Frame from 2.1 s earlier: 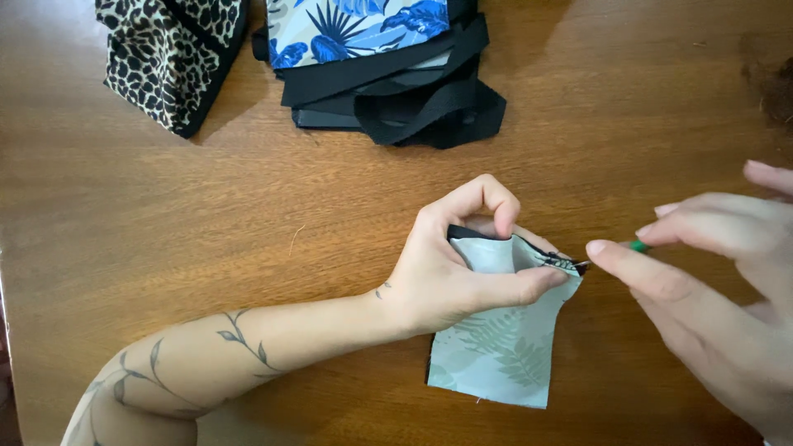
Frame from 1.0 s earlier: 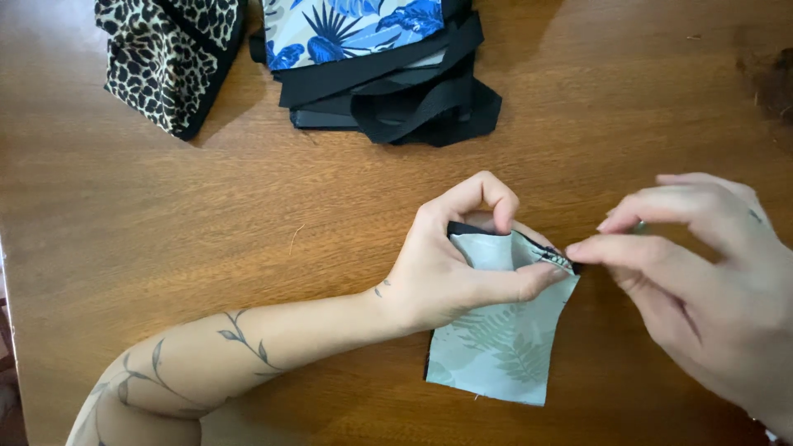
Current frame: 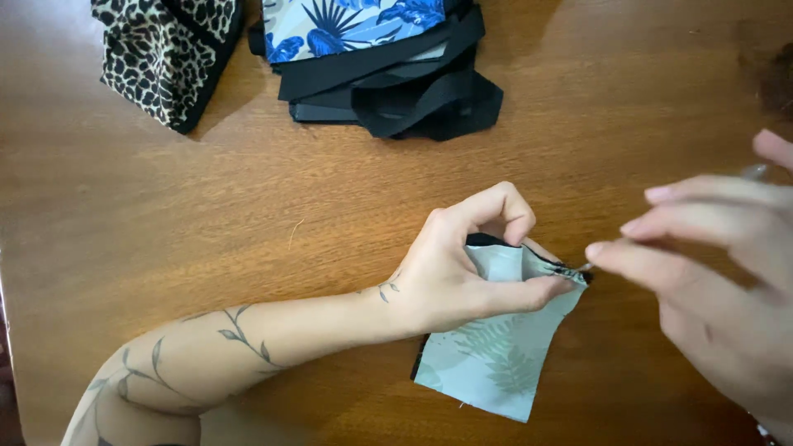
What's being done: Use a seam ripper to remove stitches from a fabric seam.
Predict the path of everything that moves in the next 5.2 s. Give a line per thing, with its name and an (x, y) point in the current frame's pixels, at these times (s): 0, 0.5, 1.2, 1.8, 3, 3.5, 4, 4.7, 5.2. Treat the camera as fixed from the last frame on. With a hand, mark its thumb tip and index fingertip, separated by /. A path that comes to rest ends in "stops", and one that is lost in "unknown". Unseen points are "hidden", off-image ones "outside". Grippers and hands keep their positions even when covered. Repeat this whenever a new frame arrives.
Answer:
green leaf-print fabric sewn to black fabric: (498, 328) (491, 325) (492, 325) (493, 326) (500, 316) (497, 329) (504, 325) (497, 301) (492, 297)
green-handled seam ripper: (644, 238) (626, 241) (612, 241) (630, 243) (638, 265) (680, 223) (665, 242) (642, 270) (631, 266)
left hand: (566, 286)/(498, 248) (564, 285)/(499, 246) (562, 287)/(498, 246) (564, 287)/(498, 248) (554, 262)/(497, 237) (551, 268)/(492, 241) (561, 274)/(532, 235) (557, 260)/(530, 224) (552, 259)/(522, 220)
right hand: (673, 226)/(594, 246) (615, 228)/(578, 249) (640, 210)/(576, 249) (636, 233)/(591, 260) (602, 231)/(598, 246) (651, 186)/(646, 199) unknown

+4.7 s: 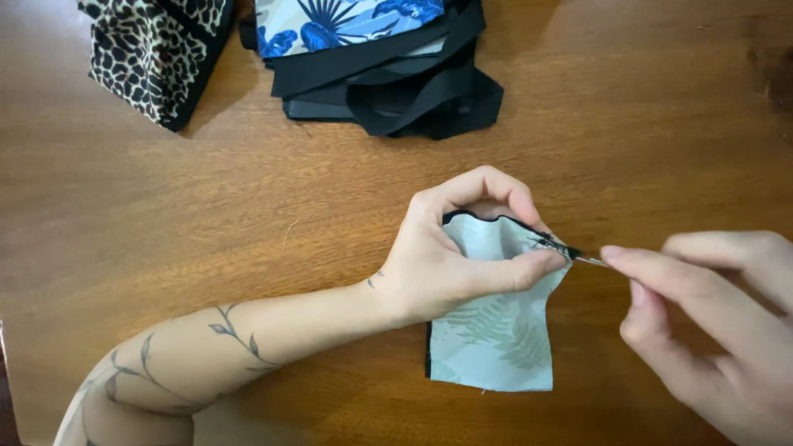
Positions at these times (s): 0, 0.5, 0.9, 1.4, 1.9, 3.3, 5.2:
green leaf-print fabric sewn to black fabric: (494, 307) (490, 303) (490, 303) (490, 302) (491, 301) (492, 303) (557, 336)
left hand: (557, 265)/(530, 228) (552, 264)/(521, 224) (553, 266)/(518, 224) (555, 263)/(516, 223) (555, 265)/(517, 222) (553, 266)/(515, 223) (530, 365)/(536, 369)
right hand: (643, 275)/(612, 247) (640, 269)/(605, 244) (646, 260)/(599, 241) (638, 255)/(603, 240) (643, 250)/(600, 237) (630, 268)/(609, 233) unknown

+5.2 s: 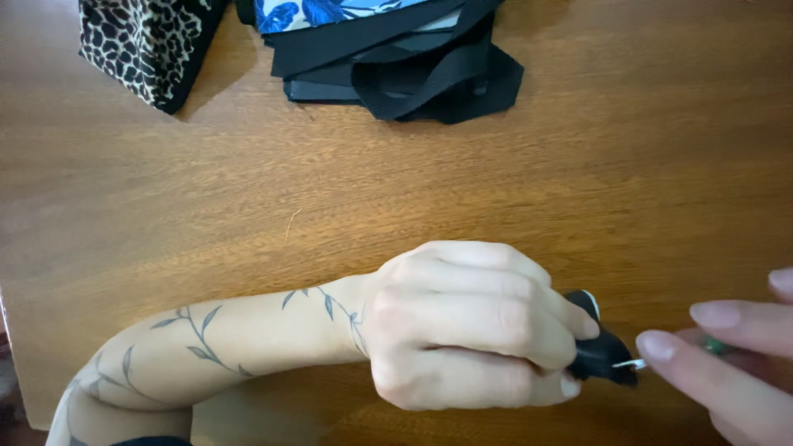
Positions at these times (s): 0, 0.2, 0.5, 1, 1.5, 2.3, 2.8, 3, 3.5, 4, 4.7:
green leaf-print fabric sewn to black fabric: (589, 349) (592, 352) (587, 356) (525, 383) (498, 342) (514, 314) stops
green-handled seam ripper: hidden (684, 342) (661, 326) (685, 338) (646, 316) hidden hidden hidden hidden hidden hidden
left hand: (560, 382)/(562, 382) (564, 383)/(558, 385) (565, 377)/(560, 378) (562, 370)/(568, 377) (586, 323)/(585, 232) (569, 256)/(587, 210) (565, 252)/(594, 214) (564, 251)/(588, 220) (567, 260)/(579, 239) (575, 280)/(574, 241) (576, 284)/(581, 235)

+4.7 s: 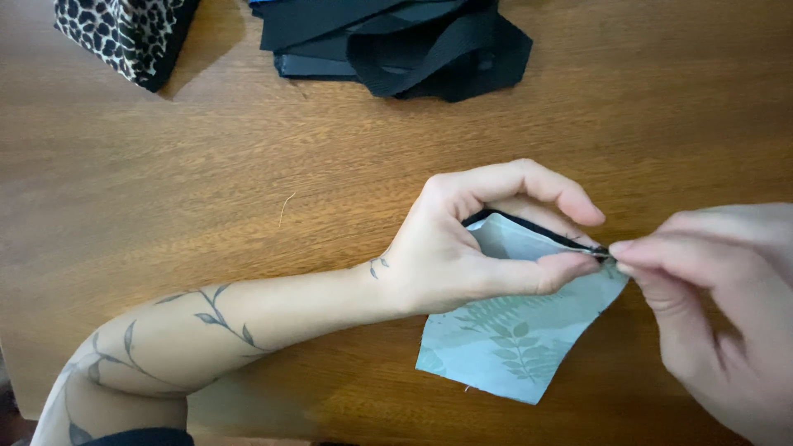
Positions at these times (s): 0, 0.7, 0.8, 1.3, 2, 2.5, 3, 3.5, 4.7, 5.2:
green leaf-print fabric sewn to black fabric: (515, 310) (513, 320) (512, 324) (489, 358) (490, 335) (495, 332) (488, 322) (490, 318) (491, 326) (497, 303)
green-handled seam ripper: hidden hidden hidden hidden (695, 234) (788, 209) (691, 315) (715, 303) (718, 240) outside
left hand: (585, 272)/(591, 220) (582, 270)/(588, 256) (574, 275)/(586, 270) (562, 287)/(535, 301) (546, 236)/(572, 275) (555, 263)/(555, 284) (544, 245)/(536, 273) (538, 235)/(535, 272) (527, 234)/(521, 261) (574, 249)/(582, 206)
right hand: (627, 256)/(619, 260) (654, 255)/(642, 223) (640, 257)/(624, 231) (585, 280)/(589, 273) (599, 232)/(608, 259) (649, 202)/(648, 202) (595, 259)/(576, 247) (594, 261)/(586, 255) (647, 222)/(643, 246) unknown

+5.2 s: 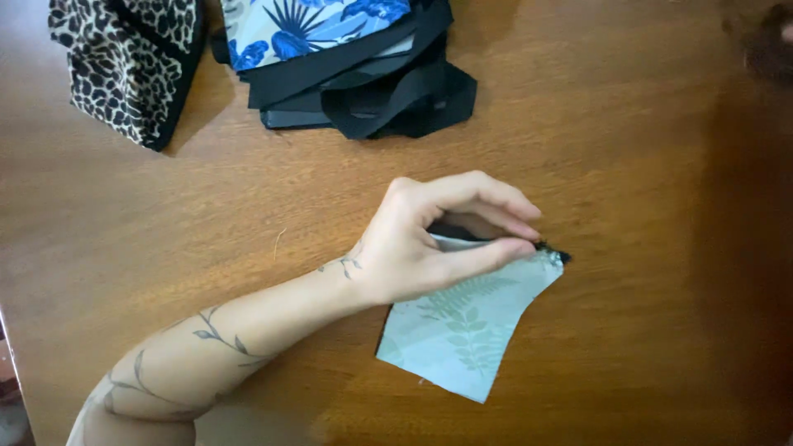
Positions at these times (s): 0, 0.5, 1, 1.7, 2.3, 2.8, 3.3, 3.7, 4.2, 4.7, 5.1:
green leaf-print fabric sewn to black fabric: (465, 310) (461, 309) (504, 283) (550, 317) (529, 311) (540, 321) (520, 343) (555, 348) (526, 289) (500, 279) (501, 279)
green-handled seam ripper: (735, 201) outside (681, 241) (668, 266) (699, 274) (657, 287) (664, 300) (642, 259) (706, 268) (627, 333) (621, 329)
left hand: (525, 256)/(528, 218) (523, 236)/(511, 222) (518, 218)/(514, 195) (527, 258)/(542, 256) (499, 275)/(541, 283) (428, 398)/(543, 325) (529, 335)/(526, 326) (540, 360)/(553, 366) (524, 271)/(531, 264) (514, 267)/(523, 265) (516, 266)/(529, 262)

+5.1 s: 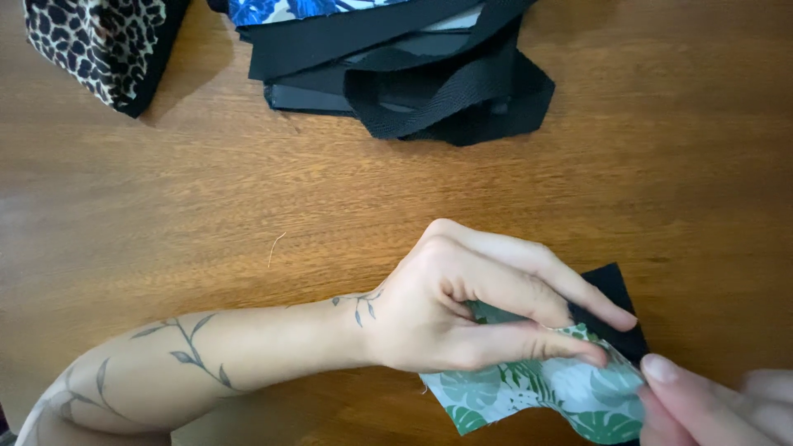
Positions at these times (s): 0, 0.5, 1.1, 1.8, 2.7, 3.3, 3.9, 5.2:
green leaf-print fabric sewn to black fabric: (555, 372) (548, 368) (545, 369) (545, 361) (579, 404) (572, 416) (584, 413) (562, 350)
green-handled seam ripper: (647, 382) (633, 361) (629, 357) (636, 340) (707, 354) (755, 378) (764, 332) (630, 363)
left hand: (579, 363)/(596, 356) (577, 357)/(592, 351) (571, 368)/(592, 365) (571, 345)/(587, 342) (593, 399)/(584, 384) (594, 401)/(591, 402) (598, 415)/(597, 396) (567, 363)/(591, 373)
right hand: (655, 377)/(651, 435) (640, 368)/(644, 340) (632, 365)/(628, 334) (634, 348)/(637, 313) (659, 354)/(624, 224) (658, 387)/(713, 405) (667, 343)/(652, 320) (656, 369)/(624, 333)

